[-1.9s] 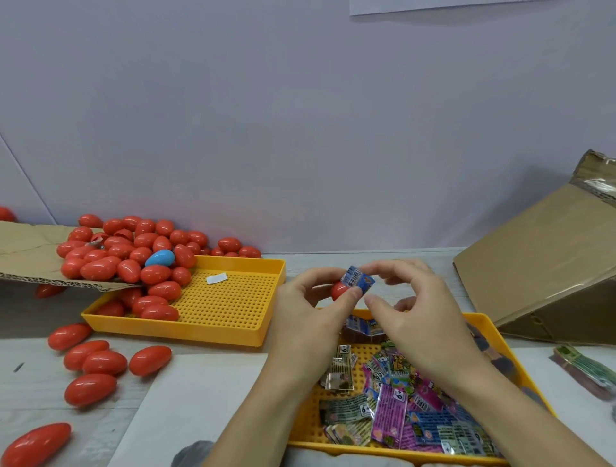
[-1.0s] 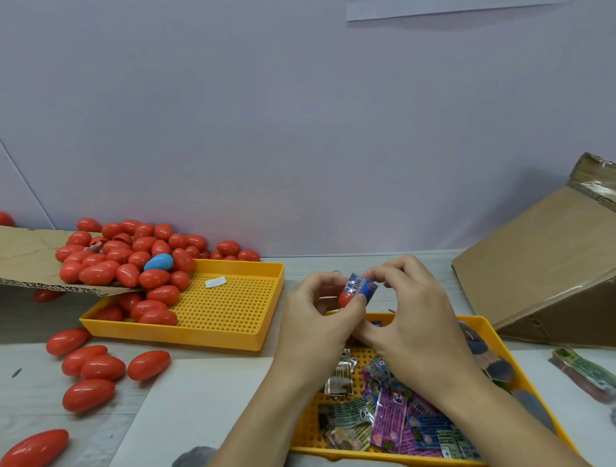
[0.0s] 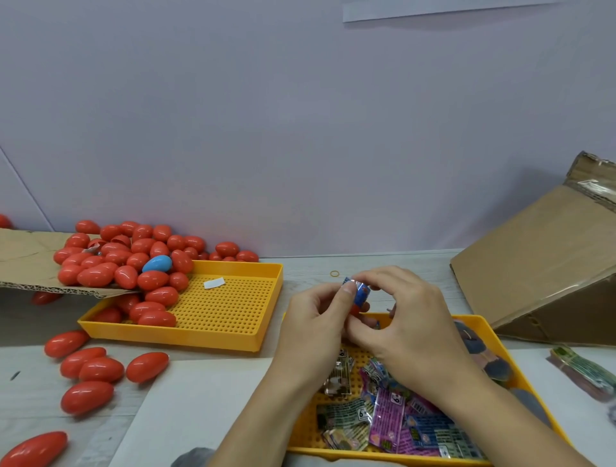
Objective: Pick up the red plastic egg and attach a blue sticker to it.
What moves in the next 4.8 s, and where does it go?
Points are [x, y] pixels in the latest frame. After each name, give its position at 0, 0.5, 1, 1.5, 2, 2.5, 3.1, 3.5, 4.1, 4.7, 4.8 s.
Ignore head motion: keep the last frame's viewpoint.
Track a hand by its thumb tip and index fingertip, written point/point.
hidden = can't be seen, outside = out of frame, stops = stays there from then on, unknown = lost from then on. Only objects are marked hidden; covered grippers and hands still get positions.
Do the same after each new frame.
red plastic egg: [355, 300] [340, 301] [342, 298] [345, 296] [356, 303] [355, 289] [349, 287] [353, 281] [319, 273] outside outside
blue sleeve sticker: [358, 292] [342, 292] [344, 291] [346, 289] [357, 300] [355, 288] [349, 285] [352, 279] [321, 271] outside outside
left hand: [351, 283]/[369, 289] [363, 286]/[376, 307] [366, 284]/[379, 300] [364, 278]/[383, 298] [350, 275]/[379, 299] [343, 270]/[364, 286] [334, 281]/[369, 288] [342, 283]/[359, 281] [315, 269]/[314, 277] [315, 285]/[331, 285] [317, 287]/[334, 287]
right hand: [342, 312]/[341, 279] [345, 318]/[337, 280] [346, 316]/[339, 273] [346, 313]/[339, 277] [341, 314]/[334, 277] [335, 306]/[340, 263] [338, 305]/[345, 265] [352, 294]/[347, 259] [307, 277]/[316, 267] [598, 140]/[571, 167] [513, 187]/[500, 210]

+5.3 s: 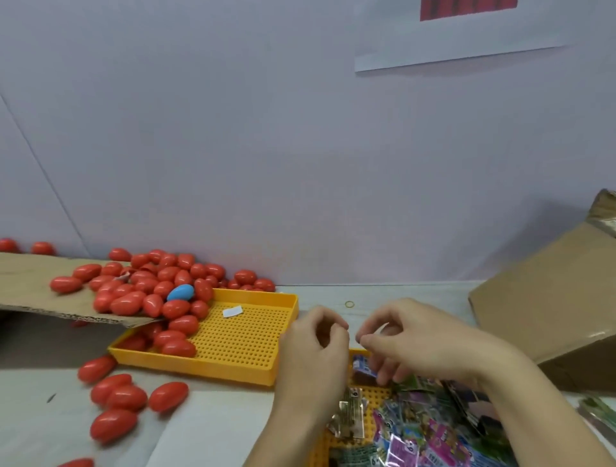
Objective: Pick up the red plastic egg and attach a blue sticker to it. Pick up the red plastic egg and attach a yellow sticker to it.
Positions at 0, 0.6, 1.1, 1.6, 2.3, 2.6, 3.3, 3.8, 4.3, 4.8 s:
red plastic egg: [245, 276] hidden hidden [287, 284] [294, 319] [309, 325] [329, 346] [329, 346] [327, 337] [346, 352]
yellow sleeve sticker: [349, 416] [349, 416] [349, 416] [349, 416] [349, 416] [349, 416] [347, 423] [344, 423] [376, 368] [392, 343]
blue sleeve sticker: hidden hidden hidden hidden hidden hidden hidden hidden [359, 370] [378, 386]
left hand: [333, 325]/[350, 333] [250, 262]/[236, 259] [262, 255]/[255, 249] [305, 280]/[308, 277] [315, 317]/[319, 308] [315, 315]/[328, 310] [335, 324]/[346, 328] [335, 324]/[346, 329] [367, 333]/[354, 330] [391, 374]/[376, 344]
right hand: [357, 334]/[355, 339] [361, 326]/[356, 331] [363, 332]/[357, 342] [364, 348]/[363, 368] [334, 379]/[349, 380] [318, 406]/[330, 378] [329, 437]/[337, 432] [328, 449]/[334, 426] [379, 358]/[362, 346] [404, 333]/[386, 346]

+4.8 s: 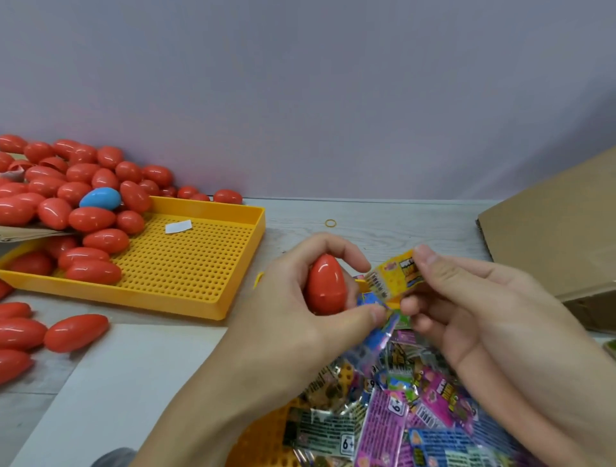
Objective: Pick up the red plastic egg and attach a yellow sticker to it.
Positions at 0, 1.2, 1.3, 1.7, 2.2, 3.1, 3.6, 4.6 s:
red plastic egg: [325, 285] [318, 290] [321, 294] [326, 299] [321, 289] [323, 290] [310, 277] [351, 264]
yellow sleeve sticker: [397, 274] [373, 299] [378, 300] [380, 289] [395, 272] [389, 275] [378, 282] [400, 253]
blue sleeve sticker: [371, 334] [364, 384] stops
left hand: [389, 318]/[371, 275] [375, 272]/[358, 318] [380, 270]/[369, 320] [376, 265]/[364, 320] [378, 271]/[379, 288] [385, 286]/[384, 292] [387, 261]/[365, 268] [349, 254]/[360, 251]
right hand: [424, 262]/[388, 279] [400, 282]/[368, 303] [398, 289]/[370, 307] [415, 278]/[398, 305] [401, 260]/[385, 291] [383, 270]/[373, 271] [406, 280]/[367, 279] [431, 244]/[407, 224]

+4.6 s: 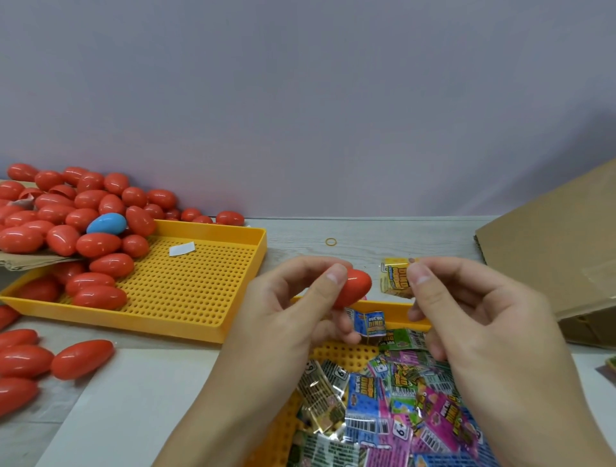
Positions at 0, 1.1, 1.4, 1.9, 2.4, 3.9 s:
red plastic egg: [350, 287] [349, 288] [356, 295] [364, 297] stops
yellow sleeve sticker: [398, 276] [372, 279] [381, 290] [388, 295] stops
left hand: [347, 278]/[359, 274] [381, 304]/[352, 279] [391, 318]/[356, 290] [396, 312]/[374, 286] [398, 315]/[372, 284] [403, 330]/[375, 291]
right hand: [426, 270]/[402, 249] [390, 302]/[376, 273] [399, 289]/[380, 263] [401, 287]/[385, 268] [405, 283]/[386, 262] [407, 282]/[382, 267]

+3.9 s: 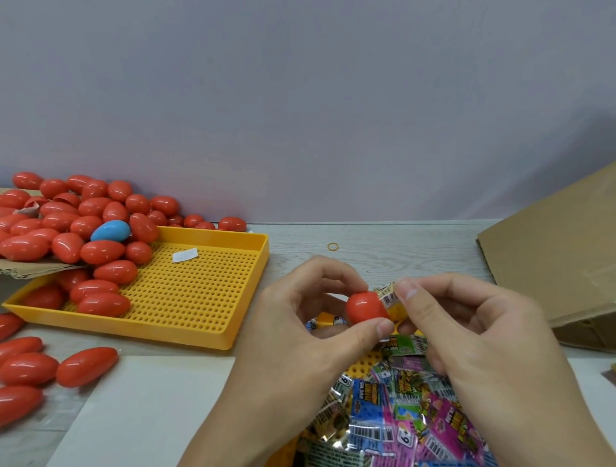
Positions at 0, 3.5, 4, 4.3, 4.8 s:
yellow sleeve sticker: [392, 301] [375, 296] [367, 297] stops
left hand: [406, 336]/[377, 297] [359, 273]/[391, 301] [379, 270]/[390, 314] [352, 276]/[388, 302] [355, 278]/[378, 309]

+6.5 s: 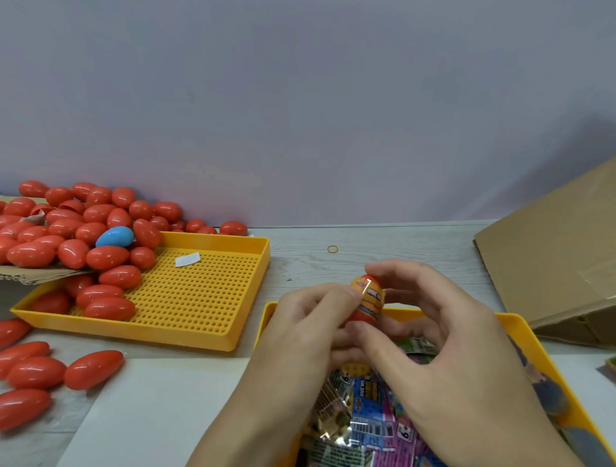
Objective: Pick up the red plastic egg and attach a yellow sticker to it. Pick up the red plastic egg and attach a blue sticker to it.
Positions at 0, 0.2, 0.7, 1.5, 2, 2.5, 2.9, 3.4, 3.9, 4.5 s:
red plastic egg: [366, 300] [367, 302] [372, 307] [356, 284] [420, 272] outside hidden hidden hidden hidden
yellow sleeve sticker: [367, 299] [369, 296] [372, 307] [358, 285] [423, 265] outside hidden hidden hidden hidden
red plastic egg: [233, 229] [233, 229] [233, 229] [233, 229] [233, 229] [233, 229] [233, 229] hidden hidden [353, 271]
left hand: [369, 301]/[385, 307] [367, 311]/[391, 309] [363, 293]/[401, 301] [366, 284]/[356, 275] [328, 250]/[349, 275] [327, 266]/[354, 281] [276, 264]/[300, 264] [240, 211]/[248, 207] [233, 218]/[231, 204] [396, 266]/[382, 240]
right hand: [343, 336]/[358, 275] [338, 337]/[356, 279] [323, 339]/[346, 271] [355, 311]/[366, 256] [420, 254]/[404, 269] [465, 232]/[434, 241] [420, 311]/[383, 328] [414, 304]/[388, 321] [409, 297]/[382, 303] [394, 262]/[371, 253]

